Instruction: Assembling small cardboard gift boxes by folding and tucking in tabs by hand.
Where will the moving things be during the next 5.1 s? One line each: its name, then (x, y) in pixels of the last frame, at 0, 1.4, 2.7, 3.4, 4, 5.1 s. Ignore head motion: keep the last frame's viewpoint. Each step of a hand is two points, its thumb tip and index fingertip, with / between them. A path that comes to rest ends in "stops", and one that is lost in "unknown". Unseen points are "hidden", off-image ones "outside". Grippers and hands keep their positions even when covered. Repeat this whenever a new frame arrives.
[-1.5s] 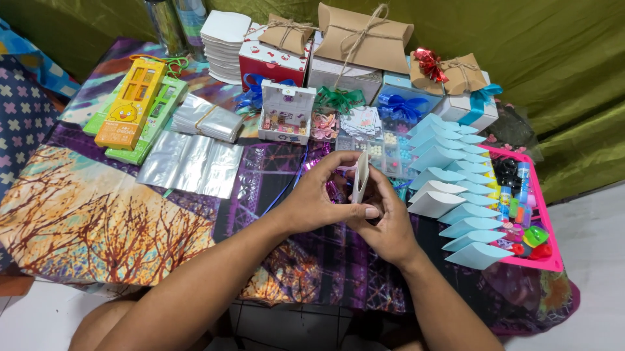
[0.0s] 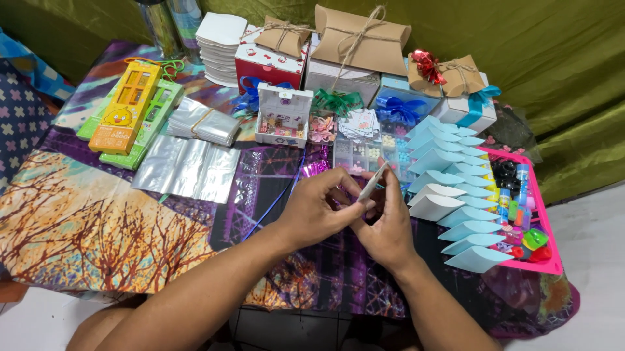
small white cardboard pillow box: (372, 184) (339, 191) (347, 197) (345, 194) (353, 196) (352, 190)
left hand: (372, 203)/(361, 194) (355, 209)/(364, 177) (365, 211)/(378, 179) (364, 207)/(375, 176) (358, 212)/(367, 160) (356, 201)/(359, 167)
right hand: (338, 206)/(377, 160) (333, 216)/(349, 180) (331, 218)/(359, 188) (333, 214)/(359, 181) (353, 210)/(361, 202) (384, 195)/(382, 174)

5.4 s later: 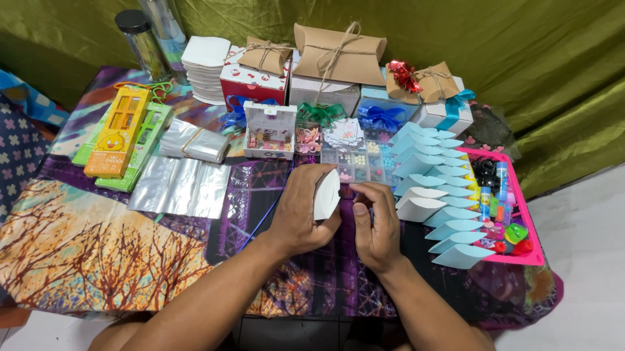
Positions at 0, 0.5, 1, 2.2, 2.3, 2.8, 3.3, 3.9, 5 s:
small white cardboard pillow box: (327, 195) (323, 193) (322, 194) (331, 197) (331, 199) (335, 192) (329, 190) (333, 197) (341, 193)
left hand: (332, 202)/(337, 165) (329, 203)/(330, 163) (331, 203)/(329, 160) (346, 204)/(357, 176) (345, 206)/(359, 175) (345, 206)/(360, 174) (337, 200)/(352, 171) (344, 199)/(355, 178) (348, 207)/(332, 131)
right hand: (362, 201)/(353, 183) (356, 194)/(339, 200) (351, 194)/(339, 207) (316, 223)/(332, 187) (315, 224)/(332, 188) (320, 219)/(333, 193) (311, 234)/(330, 191) (318, 258)/(335, 193) (326, 217)/(347, 165)

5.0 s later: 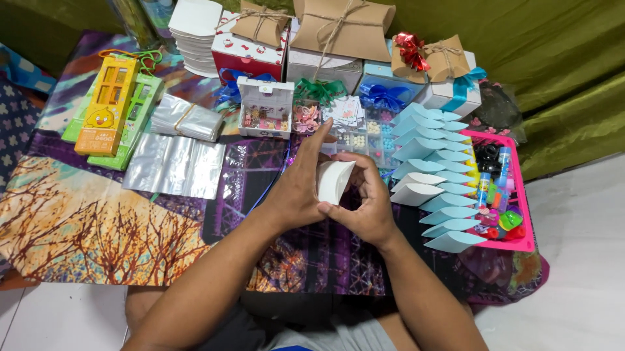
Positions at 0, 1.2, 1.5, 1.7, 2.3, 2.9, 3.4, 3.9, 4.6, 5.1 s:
small white cardboard pillow box: (335, 181) (330, 180) (328, 184) (326, 185) (322, 190) (320, 190) (322, 191) (321, 191) (325, 188) (335, 178)
left hand: (342, 195)/(328, 117) (285, 131)/(273, 122) (282, 135)/(277, 134) (280, 139)/(281, 133) (283, 138)/(281, 132) (282, 135)/(279, 125) (276, 129)/(283, 122) (279, 127)/(287, 114) (280, 115)/(283, 104) (335, 161)/(332, 147)
right hand: (319, 206)/(343, 152) (314, 202)/(343, 157) (314, 206)/(341, 160) (313, 208)/(340, 160) (309, 213)/(332, 164) (308, 214)/(331, 164) (309, 215)/(332, 165) (309, 214)/(331, 166) (310, 210)/(336, 163) (318, 201)/(351, 156)

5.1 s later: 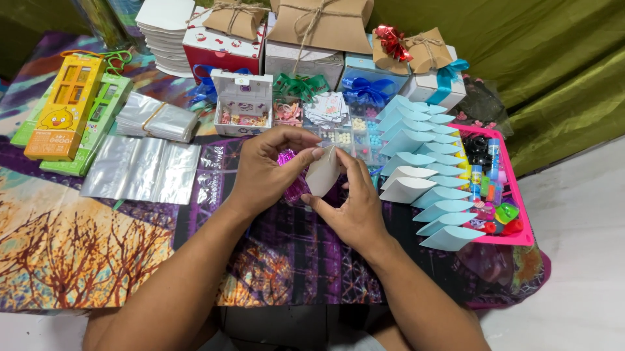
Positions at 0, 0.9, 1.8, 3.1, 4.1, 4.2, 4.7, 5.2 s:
small white cardboard pillow box: (322, 173) (320, 174) (321, 175) (327, 169) (331, 166) (333, 164) (339, 164) (340, 163)
small pink charm: hidden hidden hidden hidden (310, 103) (320, 112) hidden hidden
left hand: (321, 150)/(317, 134) (273, 124)/(263, 122) (260, 110)/(265, 99) (291, 138)/(295, 117) (296, 137)/(309, 102) (303, 140)/(321, 110) (321, 161)/(344, 149) (357, 179)/(348, 122)
right hand: (305, 198)/(338, 148) (301, 202)/(336, 151) (303, 203)/(336, 151) (307, 194)/(344, 145) (311, 191)/(348, 142) (311, 188)/(349, 142) (319, 184)/(357, 139) (316, 185)/(351, 137)

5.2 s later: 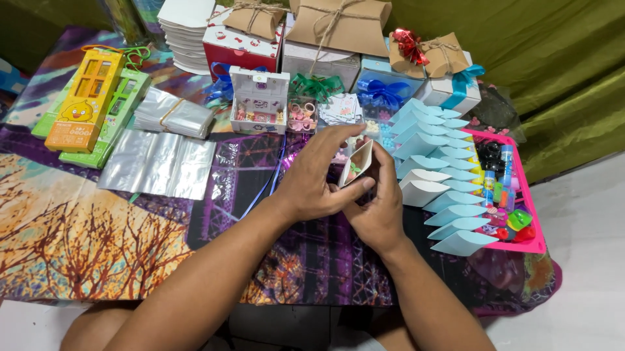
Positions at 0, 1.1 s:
small white cardboard pillow box: (356, 164) (346, 155)
left hand: (373, 180)/(367, 124) (367, 177)/(364, 140)

